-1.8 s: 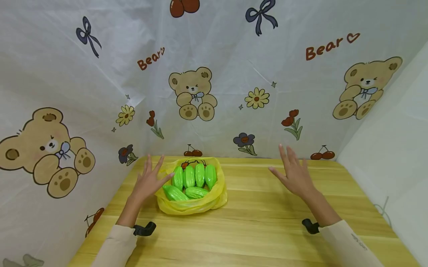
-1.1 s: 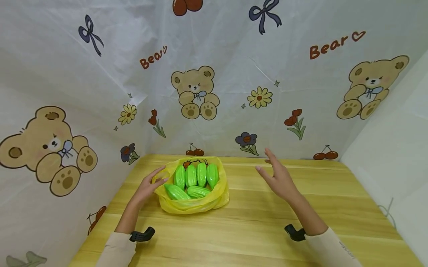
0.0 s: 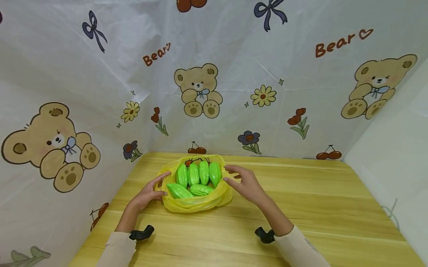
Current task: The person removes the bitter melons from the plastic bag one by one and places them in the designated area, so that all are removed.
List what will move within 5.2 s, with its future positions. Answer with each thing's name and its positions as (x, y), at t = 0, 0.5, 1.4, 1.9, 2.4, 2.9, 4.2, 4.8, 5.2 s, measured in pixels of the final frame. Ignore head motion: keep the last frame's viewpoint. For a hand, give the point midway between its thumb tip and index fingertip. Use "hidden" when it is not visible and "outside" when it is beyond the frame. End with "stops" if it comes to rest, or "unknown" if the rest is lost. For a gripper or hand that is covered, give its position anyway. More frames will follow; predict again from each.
green toy bitter melon: (201, 190) (201, 190) (201, 190) (202, 190) (204, 191) (204, 192) (204, 189) (205, 184) (207, 181)
right hand: (227, 174) (216, 184) (211, 184) (212, 189) (212, 192) (212, 193) (213, 190) (214, 185) (215, 181)

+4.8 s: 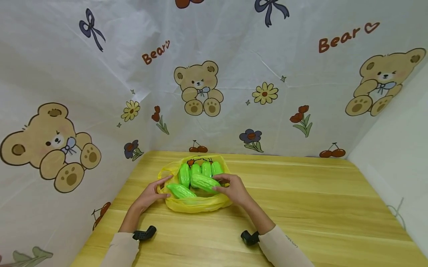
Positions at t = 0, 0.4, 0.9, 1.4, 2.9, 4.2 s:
green toy bitter melon: (206, 183) (208, 180) (212, 173) (226, 166) (256, 163) (263, 173)
right hand: (215, 184) (216, 180) (223, 173) (237, 166) (267, 164) (274, 171)

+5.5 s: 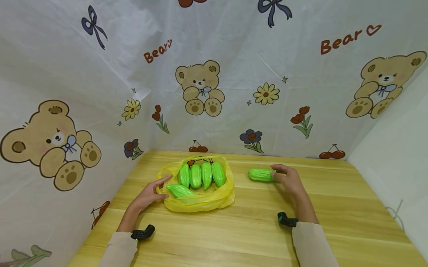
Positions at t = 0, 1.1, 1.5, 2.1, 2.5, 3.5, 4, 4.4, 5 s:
right hand: (275, 170) (259, 160) (246, 163) (226, 174) (221, 174) (222, 175) (220, 178) (221, 178) (224, 172)

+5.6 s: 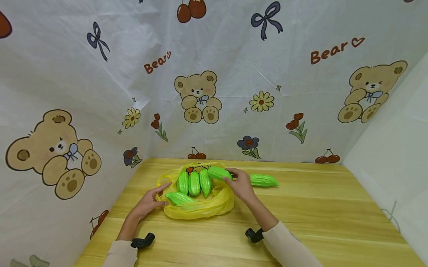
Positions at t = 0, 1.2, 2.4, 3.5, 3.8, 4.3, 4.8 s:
green toy bitter melon: (220, 174) (232, 180) (256, 192) (265, 192) stops
right hand: (226, 174) (243, 181) (267, 192) (276, 192) stops

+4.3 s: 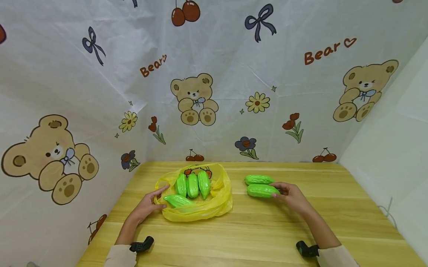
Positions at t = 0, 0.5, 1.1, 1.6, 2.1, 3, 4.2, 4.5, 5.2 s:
right hand: (273, 190) (273, 190) (274, 191) (276, 192) (278, 193) (281, 189) (249, 181) (242, 181) (227, 180)

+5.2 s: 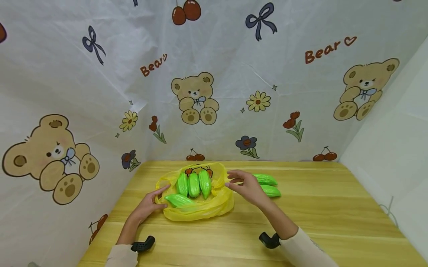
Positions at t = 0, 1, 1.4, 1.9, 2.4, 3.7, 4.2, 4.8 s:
right hand: (229, 179) (214, 179) (210, 179) (208, 179) (208, 180) (207, 183) (208, 183) (210, 180)

